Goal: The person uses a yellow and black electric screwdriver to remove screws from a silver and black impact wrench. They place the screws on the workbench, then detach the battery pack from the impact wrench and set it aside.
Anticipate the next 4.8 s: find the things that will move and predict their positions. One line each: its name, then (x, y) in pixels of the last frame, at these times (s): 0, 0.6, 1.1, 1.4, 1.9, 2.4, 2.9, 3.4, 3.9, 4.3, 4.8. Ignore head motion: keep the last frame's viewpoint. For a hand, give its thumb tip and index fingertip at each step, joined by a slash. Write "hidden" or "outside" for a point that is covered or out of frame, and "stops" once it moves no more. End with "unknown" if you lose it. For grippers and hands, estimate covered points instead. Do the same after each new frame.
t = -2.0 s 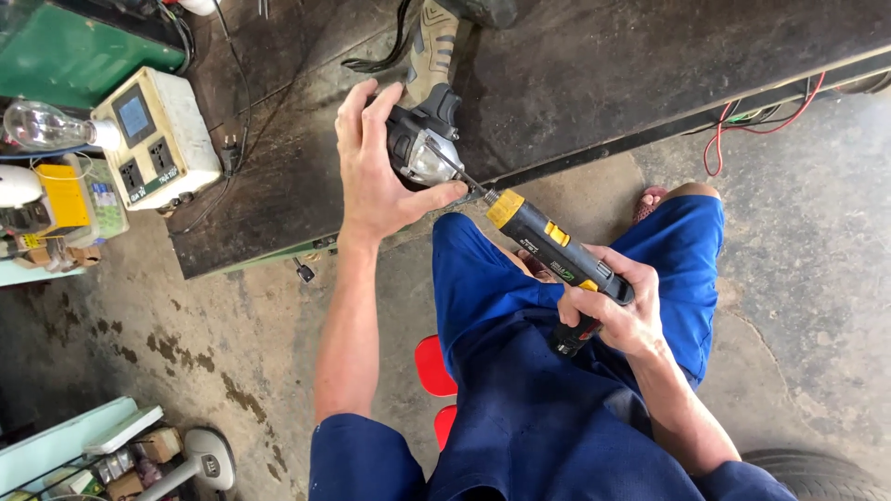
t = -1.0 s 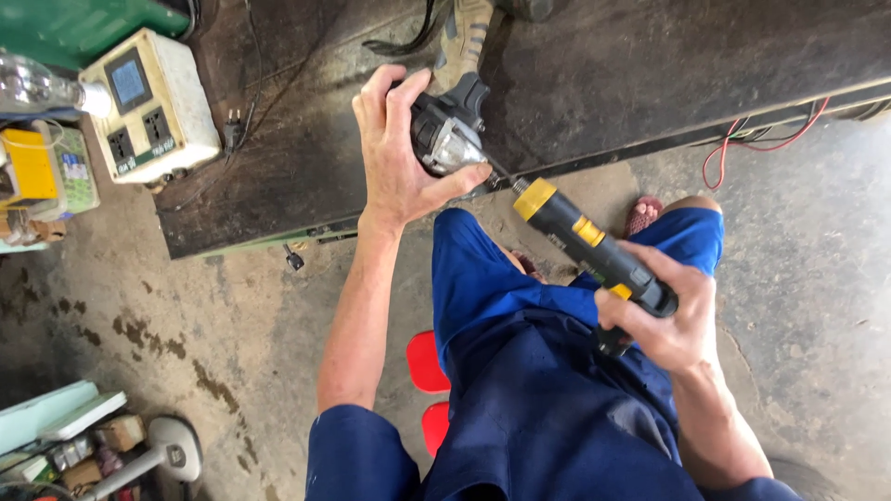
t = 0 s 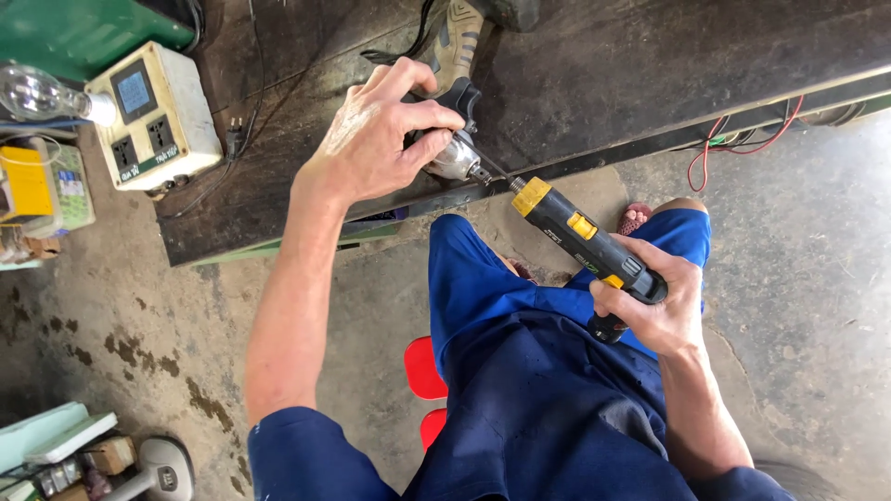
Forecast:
yellow and black electric screwdriver: (588, 245) (593, 245) (599, 245) (616, 246) (726, 275) (603, 280) (565, 260) (567, 261) (569, 266) stops
silver and black impact wrench: (445, 92) (459, 86) (467, 80) (472, 72) (461, 79) (461, 79) (446, 100) stops
small dark screw: hidden (455, 134) (455, 131) (475, 140) hidden hidden hidden hidden hidden hidden hidden
left hand: (446, 138)/(458, 130) (450, 135)/(462, 134) (461, 138)/(461, 138) (479, 139)/(483, 147) outside (449, 177)/(437, 111) (446, 176)/(427, 116) (444, 176)/(427, 114) (446, 175)/(429, 114) (434, 176)/(439, 163) (436, 168)/(441, 165)
right hand: (594, 285)/(595, 243) (591, 293)/(595, 250) (596, 296)/(596, 252) (616, 300)/(612, 252) (727, 321)/(719, 285) (608, 322)/(602, 283) (576, 299)/(564, 264) (578, 304)/(572, 264) (579, 306)/(578, 260) stops

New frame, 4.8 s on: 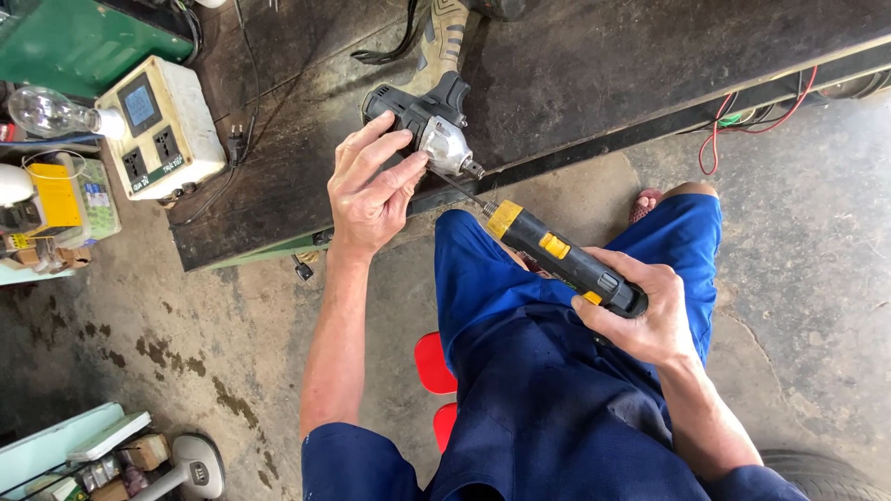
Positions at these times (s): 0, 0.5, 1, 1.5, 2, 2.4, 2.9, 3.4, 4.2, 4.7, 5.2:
yellow and black electric screwdriver: (565, 260) (563, 262) (564, 262) (587, 274) (769, 215) (740, 16) (701, 20) (653, 64) stops
silver and black impact wrench: (434, 97) (436, 95) (439, 93) (446, 69) (446, 69) (446, 69) (446, 69) (342, 119) (385, 188) (382, 136) (392, 125)
small dark screw: hidden hidden (430, 171) (465, 192) hidden hidden hidden hidden hidden hidden hidden
left hand: (425, 163)/(430, 160) (426, 163)/(431, 159) (433, 166)/(436, 166) (449, 184)/(471, 182) outside outside (481, 44)/outside (361, 106)/(338, 95) (360, 301)/(358, 250) (408, 234)/(386, 198) (434, 223)/(420, 193)
right hand: (575, 303)/(578, 255) (575, 306)/(577, 258) (579, 308)/(580, 261) (605, 321)/(604, 274) (785, 253)/(762, 256) (762, 14)/(746, 12) outside (560, 103)/(591, 75) (416, 185)/(419, 120) (455, 224)/(464, 189) (453, 210)/(470, 185)

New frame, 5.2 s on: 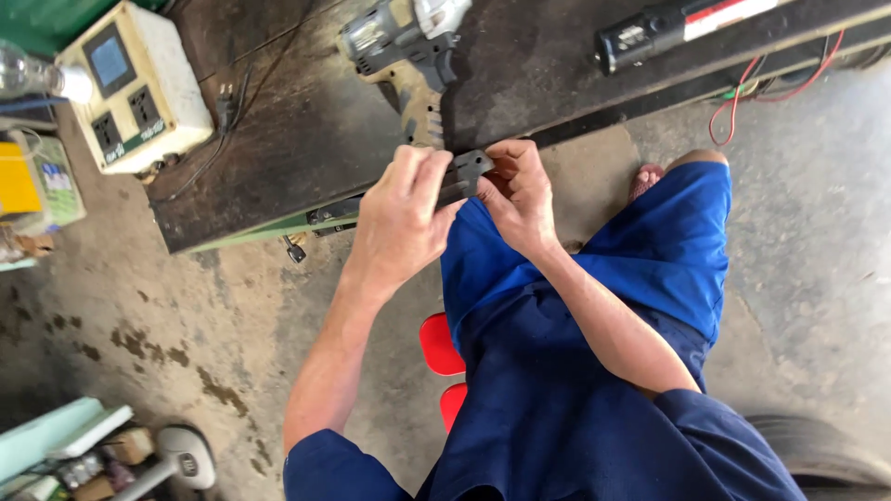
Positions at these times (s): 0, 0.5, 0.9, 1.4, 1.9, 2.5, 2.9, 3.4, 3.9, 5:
silver and black impact wrench: (414, 81) (419, 77) (407, 78) (398, 87) (396, 89) (398, 86) (399, 88) (397, 86) (402, 81) (409, 91)
left hand: (462, 192)/(450, 157) (486, 204)/(444, 160) (428, 128)/(379, 119) (418, 134)/(372, 135) (416, 133)/(370, 135) (410, 137)/(366, 138) (414, 133)/(370, 133) (409, 136)/(363, 141) (435, 145)/(370, 48) (423, 136)/(405, 18)
right hand: (475, 180)/(494, 152) (469, 180)/(479, 144) (447, 202)/(447, 170) (447, 60)/outside (438, 64)/outside (435, 63)/(438, 4) (436, 63)/(439, 4) (436, 63)/(438, 7) (441, 63)/(439, 6) (441, 73)/(437, 12)

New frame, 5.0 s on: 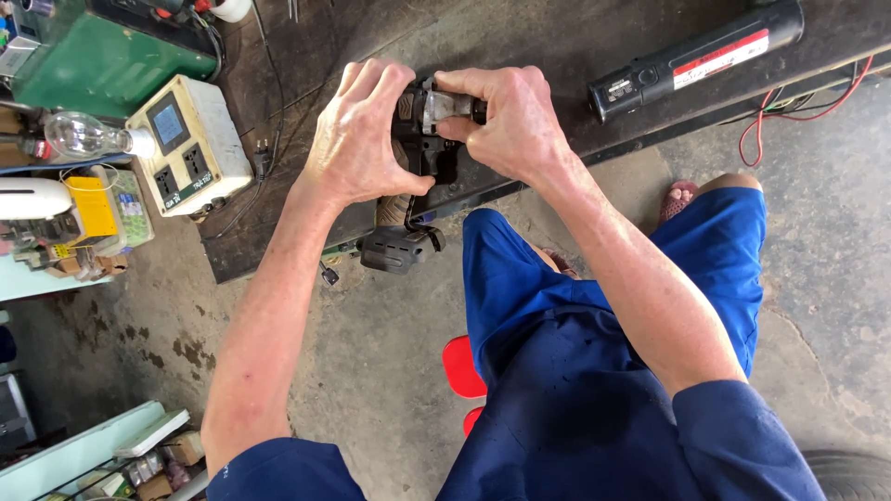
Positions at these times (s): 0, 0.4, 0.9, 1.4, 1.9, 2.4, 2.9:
silver and black impact wrench: (415, 146) (409, 143) (413, 164) (419, 172) (442, 160) (457, 142) (452, 145)
left hand: (431, 182)/(409, 83) (425, 180)/(411, 75) (391, 190)/(354, 111) (394, 183)/(361, 134) (414, 186)/(372, 128) (424, 167)/(386, 102) (423, 178)/(372, 111)
right hand: (445, 127)/(438, 74) (440, 124)/(438, 74) (442, 121)/(418, 80) (462, 139)/(438, 93) (479, 130)/(464, 86) (491, 114)/(473, 68) (493, 116)/(473, 76)

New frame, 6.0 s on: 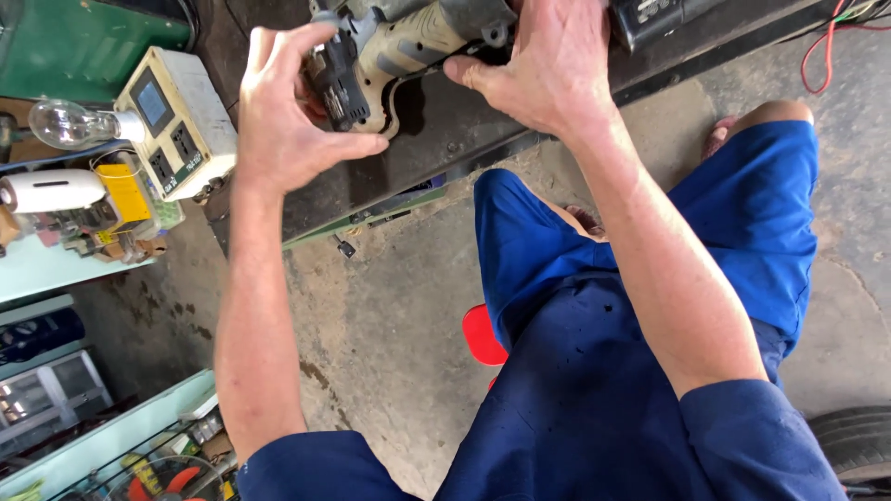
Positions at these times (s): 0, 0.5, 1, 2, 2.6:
silver and black impact wrench: (397, 49) (380, 64) (376, 63) (375, 72) (375, 72)
tan and black wrench housing half: hidden hidden hidden (383, 282) (549, 259)
left hand: (388, 141)/(329, 32) (381, 136)/(315, 57) (375, 136)/(342, 58) (361, 364)/(391, 308) (431, 222)/(503, 282)
right hand: (455, 67)/outside (454, 75)/outside (455, 76)/outside (512, 133)/(529, 72) (657, 232)/(641, 223)

